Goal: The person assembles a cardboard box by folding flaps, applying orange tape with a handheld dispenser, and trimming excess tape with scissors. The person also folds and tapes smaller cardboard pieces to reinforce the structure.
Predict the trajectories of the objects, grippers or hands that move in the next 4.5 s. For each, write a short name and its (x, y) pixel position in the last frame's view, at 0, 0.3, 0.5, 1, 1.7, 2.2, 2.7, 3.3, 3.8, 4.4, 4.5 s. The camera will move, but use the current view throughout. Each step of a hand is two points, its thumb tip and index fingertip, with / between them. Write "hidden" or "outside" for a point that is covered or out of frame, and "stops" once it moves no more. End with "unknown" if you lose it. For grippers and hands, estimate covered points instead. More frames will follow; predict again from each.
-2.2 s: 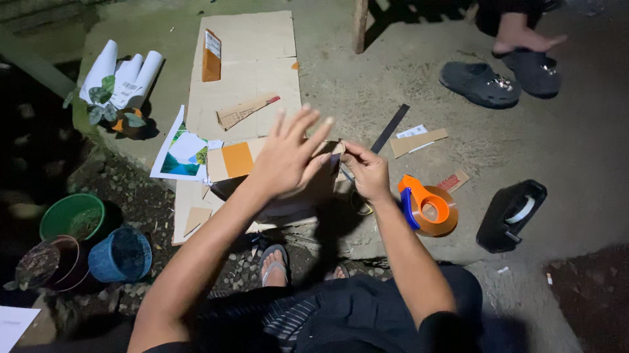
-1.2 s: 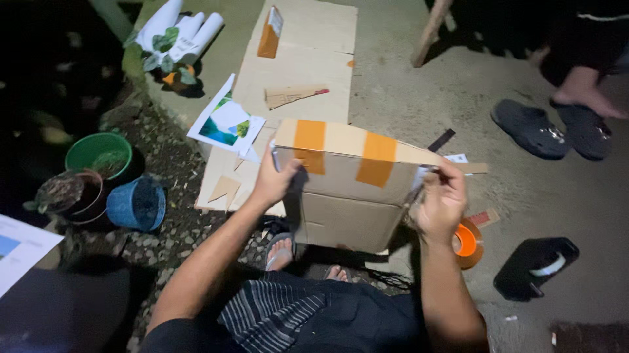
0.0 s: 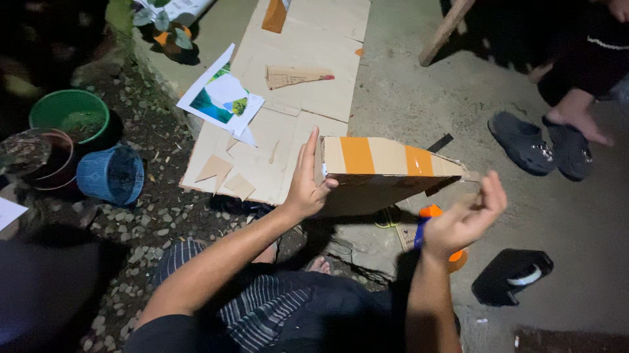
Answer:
cardboard box with orange tape: (388, 175) (423, 175) (427, 176) (434, 181) (442, 188) (439, 190) (437, 191) (437, 197) (432, 194) (426, 189) (409, 187)
left hand: (336, 183)/(311, 128) (360, 190)/(338, 130) (364, 193)/(347, 133) (373, 189)/(364, 139) (374, 197)/(372, 145) (387, 211)/(369, 144) (394, 223)/(373, 150) (392, 226)/(380, 161) (394, 220)/(376, 160) (388, 207)/(371, 149) (383, 196)/(363, 137)
right hand: (454, 186)/(466, 174) (365, 193)/(369, 176) (384, 198)/(377, 180) (396, 212)/(387, 193) (403, 221)/(399, 198) (398, 203)/(402, 188) (397, 208)/(401, 192) (401, 208)/(412, 190) (398, 219)/(398, 193) (385, 200)/(382, 173) (390, 197)/(398, 165)

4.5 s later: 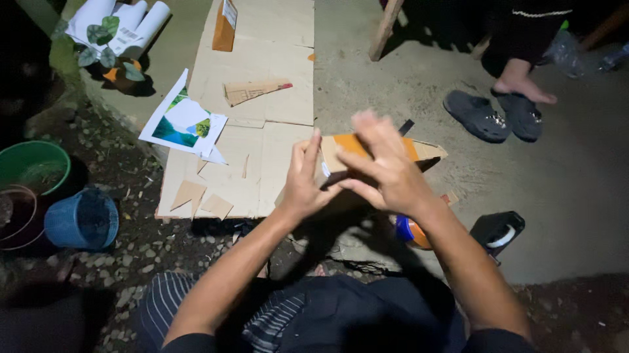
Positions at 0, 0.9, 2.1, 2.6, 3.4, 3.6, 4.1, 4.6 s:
cardboard box with orange tape: (369, 169) (361, 193) (346, 202) (316, 208) (325, 226) (323, 228) (322, 229) (318, 234)
left hand: (348, 183)/(315, 130) (273, 133)/(280, 104) (285, 136)/(287, 119) (243, 141)/(263, 139) (250, 178)/(260, 175) (248, 180)/(256, 182) (252, 182)/(261, 178) (253, 173)/(266, 172)
right hand: (351, 181)/(351, 150) (404, 211)/(400, 197) (381, 220)/(385, 201) (355, 230)/(356, 210) (401, 222)/(413, 192) (399, 218)/(407, 189) (386, 217)/(407, 192) (355, 237)/(377, 191)

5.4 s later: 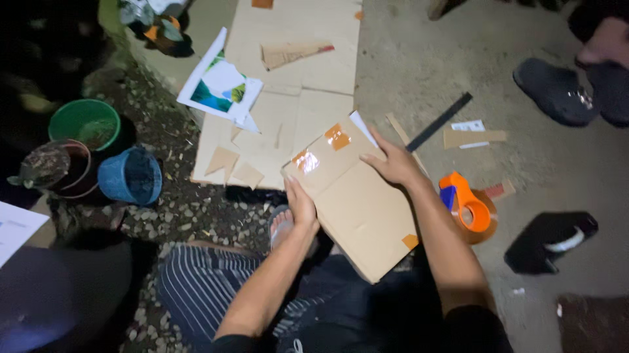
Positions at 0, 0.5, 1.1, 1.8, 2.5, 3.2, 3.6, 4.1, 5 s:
cardboard box with orange tape: (352, 196) (328, 175) stops
left hand: (289, 176)/(290, 170) (257, 189)/(273, 177) (319, 238)/(311, 233) (323, 298)/(313, 279) (355, 278)/(353, 271) (347, 305)/(347, 300) (374, 277)/(372, 271) (352, 309)/(347, 304) (369, 302)/(372, 290)
right hand: (362, 159)/(372, 127) (310, 156)/(319, 130) (358, 301)/(357, 294) (322, 329)/(326, 318) (326, 296)/(325, 288) (364, 320)/(363, 291) (378, 266)/(360, 236) unknown

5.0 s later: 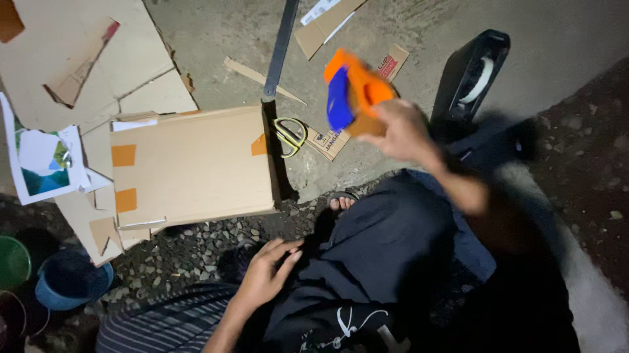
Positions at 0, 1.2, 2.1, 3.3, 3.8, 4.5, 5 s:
cardboard box with orange tape: (192, 167) (192, 167) (193, 153) (188, 155) (184, 151) (198, 151) (177, 154)
orange handheld tape dispenser: (359, 95) outside stops
cardboard strip with red print: (356, 110) (344, 154) (182, 119) (134, 114) (127, 109) (154, 107) (123, 100)
left hand: (297, 255)/(299, 240) (302, 192)/(312, 162) (144, 160)/(112, 145) (131, 145)/(132, 132) (124, 132)/(113, 117) (132, 141)/(114, 128) (119, 136)/(119, 121)
right hand: (362, 139)/(368, 110) (345, 172)/(336, 145) (217, 131)/(201, 90) (164, 112)/(139, 96) (167, 111)/(146, 95) (173, 104)/(168, 95) (148, 108)/(136, 96)

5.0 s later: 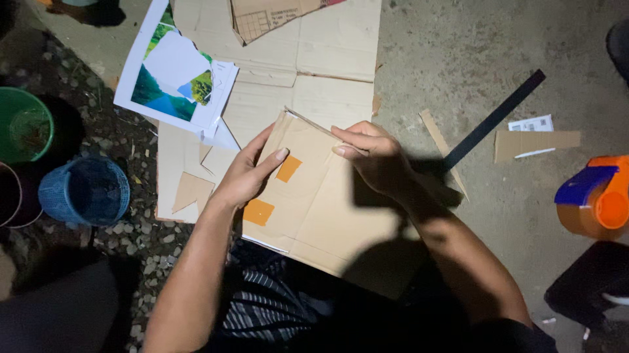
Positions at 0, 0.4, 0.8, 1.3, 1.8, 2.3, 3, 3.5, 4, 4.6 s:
cardboard box with orange tape: (324, 201) (336, 209) (337, 209) (341, 237) (344, 254) (355, 247) (352, 202) (355, 203) (354, 209) (346, 207)
cardboard strip with red print: (326, 132) hidden hidden hidden (404, 184) stops
left hand: (286, 152)/(281, 125) (281, 160)/(277, 131) (280, 159)/(274, 129) (284, 205)/(272, 154) (287, 224)/(275, 170) (280, 199)/(262, 145) (263, 188)/(214, 147) (266, 178)/(253, 165) (267, 177)/(254, 167) (282, 201)/(263, 190)
right hand: (340, 151)/(335, 132) (416, 156)/(401, 138) (353, 183)/(347, 155) (345, 198)/(335, 169) (345, 229)/(330, 196) (338, 212)/(313, 177) (314, 173)/(266, 165) (406, 170)/(441, 138) (401, 177)/(411, 121) (377, 198)/(395, 143)

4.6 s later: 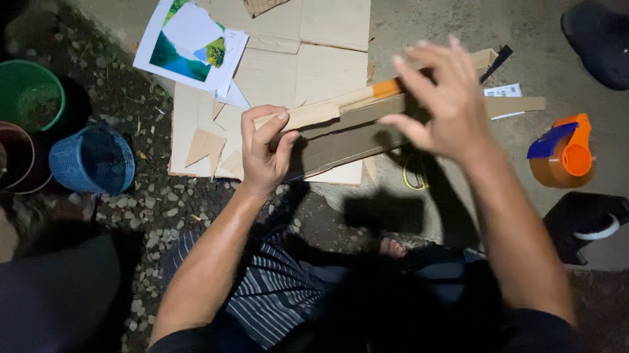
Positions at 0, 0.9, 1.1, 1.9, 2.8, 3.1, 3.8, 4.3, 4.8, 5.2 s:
cardboard box with orange tape: (354, 123) (363, 94) (360, 97) (359, 93) (364, 101) (363, 95) (368, 98) (373, 109) (372, 108) (374, 115)
left hand: (295, 132)/(282, 114) (296, 124)/(263, 86) (298, 121)/(256, 81) (294, 119)/(269, 95) (284, 114)/(269, 94) (272, 96)/(263, 83) (272, 104)/(260, 88) (281, 115)/(276, 104) (283, 113)/(274, 104) (292, 119)/(283, 108)
right hand: (379, 121)/(393, 68) (318, 112)/(294, 107) (317, 104)/(290, 102) (300, 114)/(285, 106) (288, 115)/(280, 93) (307, 115)/(307, 73) (299, 144)/(298, 127) (325, 113)/(341, 84) (317, 108)/(324, 84) (316, 112)/(323, 86)

